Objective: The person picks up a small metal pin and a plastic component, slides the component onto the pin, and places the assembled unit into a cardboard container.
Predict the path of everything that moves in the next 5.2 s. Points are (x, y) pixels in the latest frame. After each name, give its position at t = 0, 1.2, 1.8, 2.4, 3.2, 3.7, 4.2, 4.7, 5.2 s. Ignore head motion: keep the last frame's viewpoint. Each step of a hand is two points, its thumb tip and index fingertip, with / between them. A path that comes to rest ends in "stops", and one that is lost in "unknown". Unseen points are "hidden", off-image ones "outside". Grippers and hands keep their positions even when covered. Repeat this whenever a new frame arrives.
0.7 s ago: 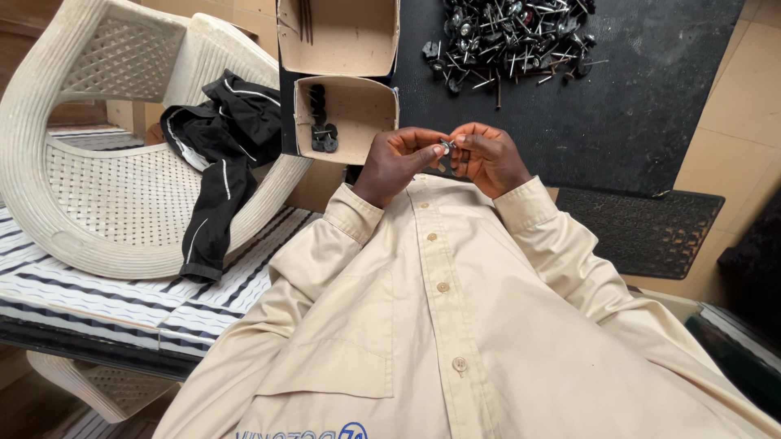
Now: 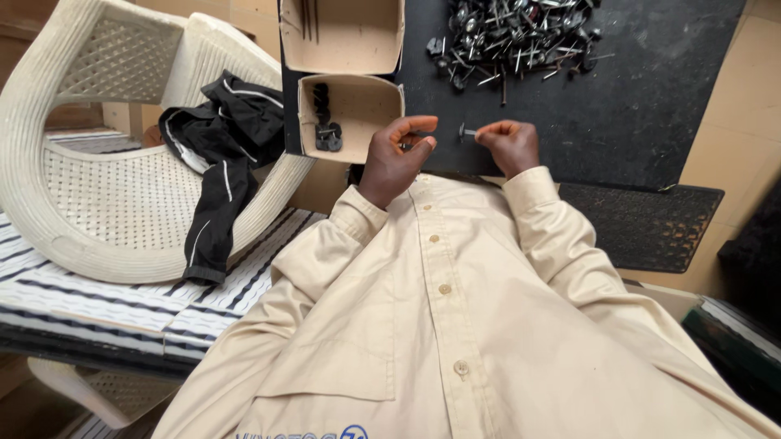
metal pin with round head: (469, 130) (472, 109) (484, 105) (499, 91) (476, 104) (498, 94) (492, 100) (488, 99) (468, 117)
small black plastic washer: (406, 145) hidden hidden hidden hidden hidden hidden hidden (461, 118)
left hand: (434, 142)/(434, 120) (452, 132)/(450, 126) (471, 117)/(474, 110) (462, 122)/(460, 119) (467, 113)/(462, 107) (472, 117)/(463, 112) (464, 106)/(459, 102) (444, 90)/(435, 51) (460, 126)/(464, 100)
right hand: (480, 136)/(482, 135) (489, 118)/(486, 117) (503, 113)/(497, 110) (516, 103)/(510, 104) (491, 116)/(488, 111) (517, 100)/(520, 114) (514, 103)/(510, 109) (510, 102)/(507, 111) (490, 114)/(486, 121)

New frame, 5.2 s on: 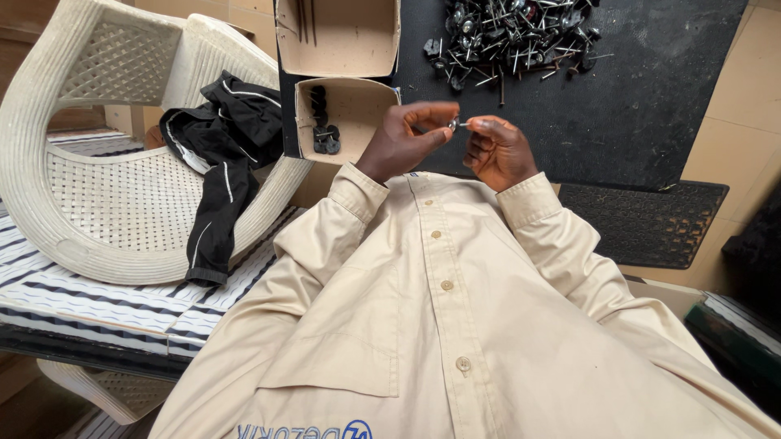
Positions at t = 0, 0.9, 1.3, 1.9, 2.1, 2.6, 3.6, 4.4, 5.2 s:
metal pin with round head: (459, 123) (456, 126) (449, 126) (416, 129) (398, 130) (347, 149) (313, 123) (323, 131) (325, 130)
small black plastic washer: (451, 124) (455, 133) (449, 135) (417, 138) (399, 138) (347, 151) (312, 127) (321, 134) (324, 134)
left hand: (450, 133)/(454, 106) (450, 138)/(451, 130) (445, 142)/(446, 133) (411, 145)/(411, 140) (388, 147)/(392, 133) (335, 153)/(338, 141) (292, 149)/(269, 107) (299, 151)/(275, 110) (302, 151)/(277, 110)
right hand: (481, 120)/(477, 127) (458, 136)/(459, 129) (452, 142)/(452, 133) (425, 144)/(426, 134) (423, 127)/(412, 127) (358, 138)/(359, 134) (321, 122)/(318, 112) (330, 125)/(325, 110) (329, 134)/(329, 114)

